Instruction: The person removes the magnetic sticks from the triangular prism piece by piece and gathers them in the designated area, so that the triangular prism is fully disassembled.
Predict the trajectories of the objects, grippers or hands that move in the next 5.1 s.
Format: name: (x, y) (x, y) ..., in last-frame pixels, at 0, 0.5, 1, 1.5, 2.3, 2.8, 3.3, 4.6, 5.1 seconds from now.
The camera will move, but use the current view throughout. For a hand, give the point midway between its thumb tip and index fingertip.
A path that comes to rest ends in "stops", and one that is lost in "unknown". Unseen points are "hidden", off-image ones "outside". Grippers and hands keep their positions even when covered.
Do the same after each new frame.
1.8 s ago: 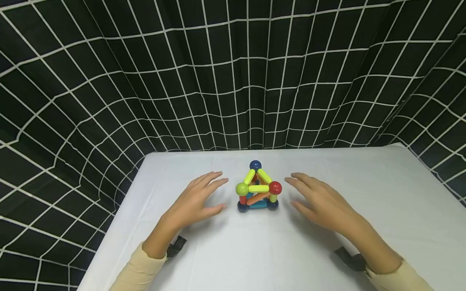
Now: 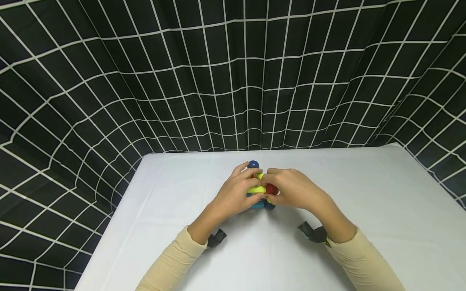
red magnetic ball: (272, 189) (272, 190) (272, 191) (276, 178) (293, 157) (292, 163) stops
right hand: (271, 195) (274, 193) (273, 191) (274, 181) (294, 157) (294, 164) (294, 166) (291, 159) (264, 177)

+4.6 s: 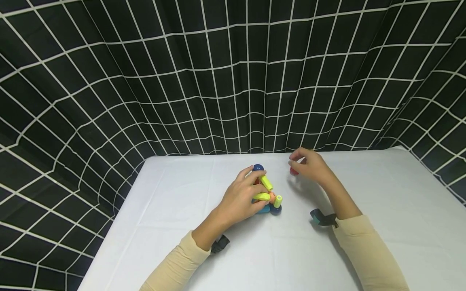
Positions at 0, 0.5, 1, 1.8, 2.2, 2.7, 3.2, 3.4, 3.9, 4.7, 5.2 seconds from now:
short lime magnetic stick: (267, 183) (268, 186) (266, 178) (280, 180) (292, 184) (300, 186) stops
left hand: (273, 197) (272, 197) (273, 197) (272, 197) (271, 197) (271, 197) (271, 197) (272, 197) (272, 197) (254, 192) (252, 196)
right hand: (294, 161) (267, 180) (269, 182) (284, 183) (297, 186) (304, 188) (303, 188) (302, 188) (302, 188) (265, 189) (256, 196)

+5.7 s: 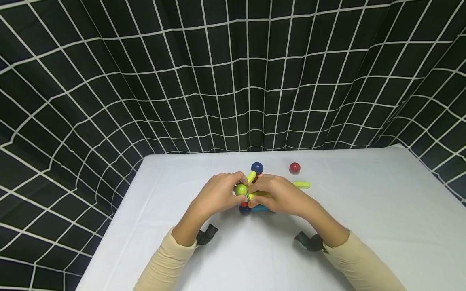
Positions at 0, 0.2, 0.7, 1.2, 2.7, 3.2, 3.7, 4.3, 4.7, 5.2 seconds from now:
short lime magnetic stick: (255, 196) (260, 192) (273, 187) (286, 182) (298, 194) (298, 193) (298, 192) hidden hidden hidden
left hand: (251, 194) (251, 194) (251, 194) (252, 194) (252, 194) (252, 195) (252, 192) (250, 208) stops
right hand: (254, 199) (256, 199) (271, 192) (288, 186) (305, 193) (305, 192) (302, 191) (276, 190) (271, 203) (271, 202)

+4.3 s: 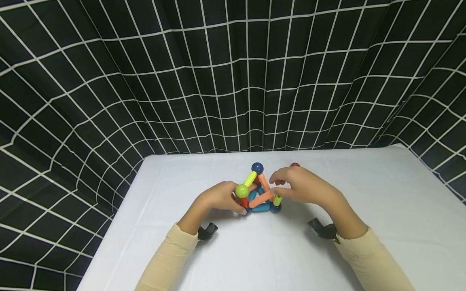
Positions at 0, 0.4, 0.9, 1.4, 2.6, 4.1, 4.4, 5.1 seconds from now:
long orange magnetic stick: (261, 199) (261, 201) (258, 200) (277, 185) (326, 178) (337, 183) stops
short lime magnetic stick: (277, 200) (277, 200) (277, 200) (277, 200) (277, 200) (277, 200) (277, 200) (285, 205)
right hand: (276, 190) (271, 204) (271, 202) (291, 182) (343, 177) (332, 180) (295, 193) (289, 210)

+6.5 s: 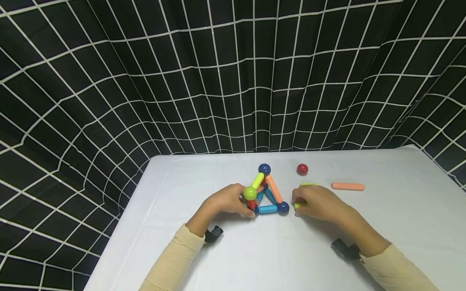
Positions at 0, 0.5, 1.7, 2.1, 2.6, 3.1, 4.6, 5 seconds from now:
magnetic stick-and-ball prism: (264, 196) (264, 195) (265, 196) (264, 196) (264, 195) (266, 208) (266, 223) (265, 222)
short lime magnetic stick: (300, 205) (305, 208) (312, 200) stops
dark blue magnetic ball: (264, 169) (264, 169) (264, 169) (264, 169) (268, 169) (282, 190) (294, 200) (297, 186)
left hand: (260, 212) (259, 212) (260, 212) (260, 212) (261, 208) (256, 208) (279, 211) (278, 212)
right hand: (299, 212) (312, 211) (321, 202) (320, 201) (316, 198) (292, 194) (291, 203) (295, 190)

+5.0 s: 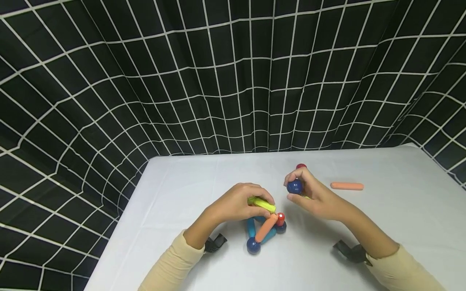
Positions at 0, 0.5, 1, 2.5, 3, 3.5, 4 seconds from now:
dark blue magnetic ball: (295, 187) (291, 170) (287, 163) (286, 168) stops
left hand: (277, 213) (277, 212) (276, 212) (274, 209) (263, 201) (259, 200) (259, 201)
right hand: (293, 190) (291, 174) (290, 164) (288, 168) (280, 175) (268, 210) (267, 211)

